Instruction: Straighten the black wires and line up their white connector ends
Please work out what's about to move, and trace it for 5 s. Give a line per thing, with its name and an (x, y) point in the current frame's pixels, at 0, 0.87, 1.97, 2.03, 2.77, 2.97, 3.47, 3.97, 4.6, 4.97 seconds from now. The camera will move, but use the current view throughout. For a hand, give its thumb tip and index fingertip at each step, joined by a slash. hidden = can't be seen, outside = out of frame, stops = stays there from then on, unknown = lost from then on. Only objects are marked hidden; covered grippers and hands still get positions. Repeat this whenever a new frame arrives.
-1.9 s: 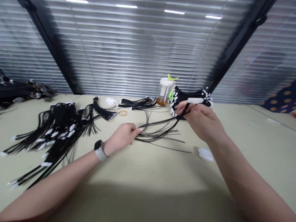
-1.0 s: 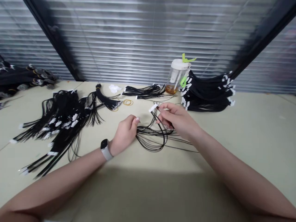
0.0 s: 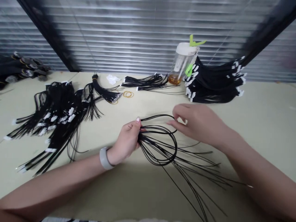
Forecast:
black wire harness with white connectors: (159, 142) (160, 150) (160, 155) (160, 155) (159, 155) (160, 154) (161, 147) (160, 147) (160, 150) (160, 150)
left hand: (141, 118)/(142, 130) (145, 123)/(146, 136) (147, 134)/(145, 142) (147, 133)/(146, 141) (147, 129)/(146, 140) (145, 126)/(147, 136) (147, 122)/(147, 135) (142, 122)/(144, 134) (145, 123)/(144, 135) (145, 122)/(145, 135)
right hand: (168, 125)/(175, 122) (157, 140)/(161, 147) (157, 146)/(156, 151) (157, 146)/(156, 151) (155, 145)/(156, 150) (162, 142)/(163, 145) (197, 101)/(192, 96) (168, 118)/(162, 118) (160, 128)/(159, 133) (161, 128)/(160, 134)

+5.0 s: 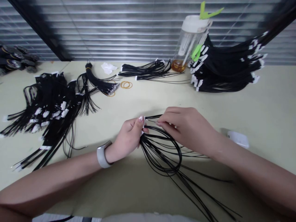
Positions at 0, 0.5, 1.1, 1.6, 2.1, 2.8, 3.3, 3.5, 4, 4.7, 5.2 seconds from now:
black wire harness with white connectors: (162, 148) (163, 151) (160, 136) (159, 140) (160, 141) (164, 141) (163, 144) (164, 146) (164, 147) stops
left hand: (145, 117)/(145, 131) (149, 121)/(148, 135) (138, 110)/(142, 124) (139, 113)/(143, 124) (141, 115)/(145, 125) (143, 114)/(146, 127) (142, 116)/(146, 129) (142, 117)/(146, 130) (144, 118)/(148, 132) stops
right hand: (163, 124)/(162, 129) (158, 121)/(159, 126) (175, 115)/(183, 112) (156, 132)/(160, 140) (151, 131)/(155, 137) (191, 102)/(186, 102) (168, 118)/(173, 123) (165, 121)/(168, 128) (166, 121)/(175, 130) (169, 124)/(174, 133) (164, 123)/(169, 131)

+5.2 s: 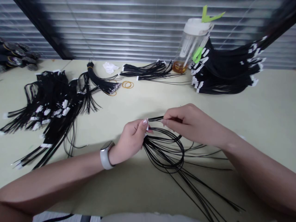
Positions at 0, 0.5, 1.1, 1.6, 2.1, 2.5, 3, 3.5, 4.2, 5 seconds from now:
black wire harness with white connectors: (166, 148) (164, 143) (162, 138) (161, 138) (164, 141) (163, 142) (163, 143) stops
left hand: (147, 119)/(150, 133) (146, 116)/(148, 129) (141, 113)/(145, 124) (142, 115)/(145, 125) (143, 114)/(145, 126) (143, 114)/(147, 126) (141, 114)/(146, 125) (142, 115)/(146, 126) (143, 115)/(147, 128) (144, 115)/(147, 129)
right hand: (166, 123)/(170, 131) (166, 122)/(167, 118) (162, 135)/(176, 145) (163, 138)/(164, 144) (195, 94)/(187, 92) (166, 118)/(163, 121) (167, 118)/(170, 125) (168, 119)/(169, 126) (165, 120)/(164, 124) (166, 121)/(168, 126)

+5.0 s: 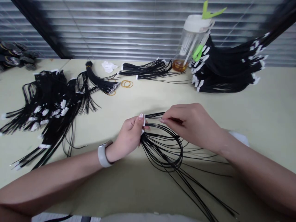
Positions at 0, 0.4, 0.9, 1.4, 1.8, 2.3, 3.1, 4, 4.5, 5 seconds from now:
black wire harness with white connectors: (163, 146) (163, 147) (161, 141) (168, 154) (167, 156) (168, 156) (167, 164) (167, 166) (166, 150) (165, 152)
left hand: (143, 115)/(146, 128) (145, 116)/(148, 131) (141, 114)/(145, 127) (150, 125)/(151, 138) (151, 126)/(149, 141) (151, 125)/(150, 138) (152, 129)/(151, 144) (156, 135)/(153, 148) (148, 118)/(148, 133) (146, 123)/(148, 135)
right hand: (166, 120)/(167, 126) (163, 122)/(161, 127) (168, 123)/(171, 115) (161, 151)/(159, 159) (159, 149)/(158, 156) (220, 117)/(216, 99) (173, 137)/(172, 142) (167, 139)/(168, 147) (177, 142)/(190, 148) (161, 152)/(162, 162)

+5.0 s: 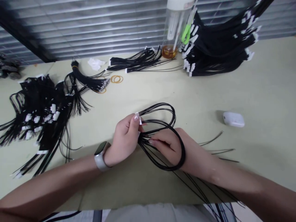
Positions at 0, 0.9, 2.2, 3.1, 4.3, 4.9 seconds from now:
black wire harness with white connectors: (160, 141) (162, 143) (162, 146) (163, 155) (162, 143) (163, 143)
left hand: (138, 115)/(142, 127) (143, 116)/(145, 130) (143, 115)/(145, 129) (150, 122)/(149, 138) (143, 115)/(145, 129) (144, 116)/(147, 128)
right hand: (156, 141)/(158, 151) (152, 144)/(154, 150) (170, 124)/(168, 125) (166, 130)/(163, 136) (155, 144)/(158, 152) (154, 142)/(158, 151)

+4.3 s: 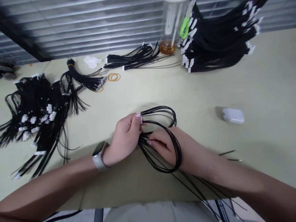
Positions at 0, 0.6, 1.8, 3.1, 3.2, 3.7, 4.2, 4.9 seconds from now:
black wire harness with white connectors: (160, 142) (161, 142) (160, 143) (161, 151) stops
left hand: (140, 113)/(143, 128) (142, 114)/(145, 127) (140, 113)/(143, 130) (146, 121)/(146, 137) (146, 121)/(146, 136) (145, 121)/(145, 136) (146, 121)/(146, 137) (148, 121)/(146, 136)
right hand: (153, 143)/(156, 150) (152, 141)/(156, 150) (192, 98)/(194, 76) (162, 126)/(161, 132) (162, 127)/(161, 132) (163, 126)/(161, 130) (162, 125)/(157, 128) (162, 126)/(159, 128)

